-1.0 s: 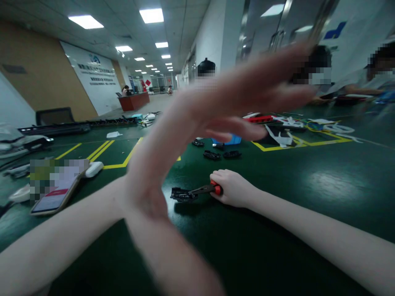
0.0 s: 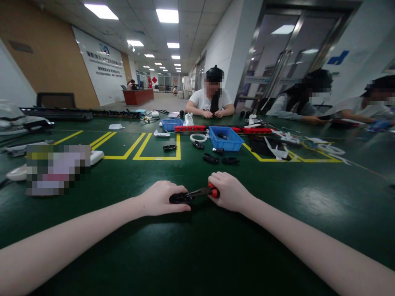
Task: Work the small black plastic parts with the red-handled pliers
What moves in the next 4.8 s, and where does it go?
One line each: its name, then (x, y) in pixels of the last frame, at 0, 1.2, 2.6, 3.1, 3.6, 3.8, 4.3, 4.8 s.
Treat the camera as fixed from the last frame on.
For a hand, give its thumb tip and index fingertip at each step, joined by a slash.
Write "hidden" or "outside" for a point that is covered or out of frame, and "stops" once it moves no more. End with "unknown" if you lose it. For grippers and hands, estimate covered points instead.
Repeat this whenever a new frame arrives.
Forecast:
red-handled needle-nose pliers: (210, 191) (211, 190) (211, 193) (213, 198) (212, 188) (213, 186) (215, 181) (213, 184)
small black plastic part: (180, 199) (181, 197) (180, 201) (182, 213) (181, 192) (181, 192) (183, 193) (183, 190)
left hand: (190, 209)/(187, 199) (191, 204)/(187, 196) (189, 214)/(187, 203) (188, 229)/(189, 211) (191, 200)/(185, 189) (190, 200)/(187, 188) (188, 200)/(192, 186) (178, 193)/(192, 170)
right hand: (210, 193)/(212, 190) (211, 192)/(213, 190) (210, 193)/(213, 192) (210, 190)/(211, 190) (215, 189)/(214, 187) (214, 188)/(215, 185) (208, 186)/(212, 177) (210, 188)/(211, 182)

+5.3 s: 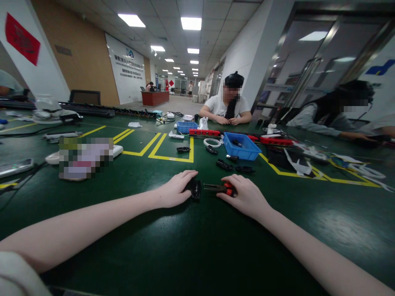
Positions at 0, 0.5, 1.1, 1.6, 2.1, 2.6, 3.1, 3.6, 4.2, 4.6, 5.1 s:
red-handled needle-nose pliers: (225, 189) (229, 190) (232, 180) (231, 180) (226, 187) (226, 187) (225, 188) (225, 187) (226, 186) (226, 186) (223, 189)
left hand: (188, 190)/(199, 173) (187, 191)/(203, 174) (195, 196)/(207, 183) (196, 193)/(202, 182) (197, 191)/(201, 182) (196, 190)/(200, 183) stops
right hand: (218, 193)/(222, 183) (238, 204)/(233, 181) (239, 188)/(240, 171) (235, 188)/(237, 173) (233, 195)/(231, 181) (232, 194)/(229, 181) (231, 196)/(230, 182) (230, 195)/(229, 181) (232, 194)/(232, 180) (232, 195)/(232, 181) (230, 198)/(229, 183)

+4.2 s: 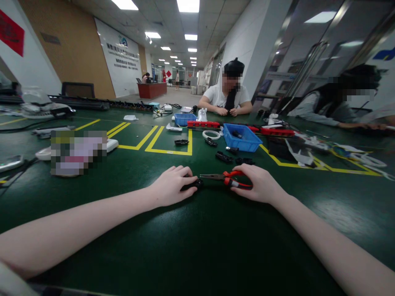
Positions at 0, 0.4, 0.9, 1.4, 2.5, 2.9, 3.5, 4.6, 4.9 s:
left hand: (195, 187)/(198, 180) (195, 186)/(198, 180) (195, 186)/(198, 178) (195, 186)/(197, 179) (197, 191)/(192, 184) stops

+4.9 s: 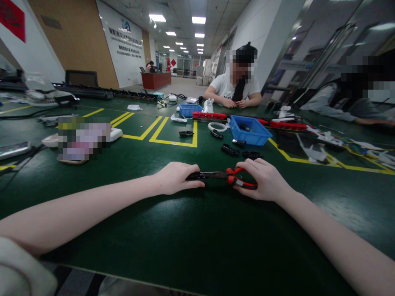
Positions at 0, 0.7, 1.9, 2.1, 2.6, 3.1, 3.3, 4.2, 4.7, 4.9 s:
red-handled needle-nose pliers: (231, 176) (234, 171) (227, 163) (226, 167) (213, 172) (208, 170) (209, 170) (209, 168) (209, 168) (226, 165)
left hand: (204, 184)/(196, 178) (204, 185)/(198, 178) (241, 173)/(241, 171) (237, 174)/(239, 172) (226, 176)/(229, 176) (226, 174)/(227, 175) (230, 174)/(231, 169) (226, 173)/(226, 169) (226, 174)/(225, 171) (224, 183)/(226, 170)
right hand: (235, 185)/(236, 168) (237, 180)/(239, 163) (232, 177)/(238, 160) (242, 169)/(235, 164) (237, 172)/(225, 168) (222, 185)/(222, 159) (219, 187)/(224, 153) (220, 184)/(224, 157) (223, 183)/(223, 159) (236, 177)/(237, 154)

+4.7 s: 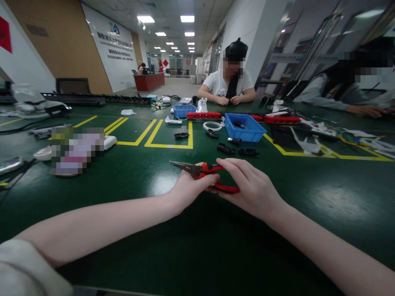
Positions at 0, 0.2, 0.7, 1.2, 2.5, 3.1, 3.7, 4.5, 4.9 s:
red-handled needle-nose pliers: (204, 171) (221, 166) (223, 168) (222, 175) (219, 178) (217, 179) stops
small black plastic part: (189, 177) (189, 177) (185, 178) (183, 180) (181, 181) (182, 182) (182, 184) stops
left hand: (221, 176)/(220, 172) (219, 185)/(221, 171) (185, 184)/(189, 174) (186, 185)/(195, 175) (185, 185)/(192, 178) (187, 190)/(195, 170) (189, 190)/(193, 177) (189, 188)/(197, 173) (189, 193)/(198, 174)
right hand: (219, 185)/(217, 161) (232, 177)/(231, 154) (226, 180)/(229, 161) (228, 183)/(226, 166) (224, 184)/(225, 172) (222, 185)/(222, 169) (220, 190)/(220, 178) (221, 187)/(221, 175) (221, 188)/(221, 175)

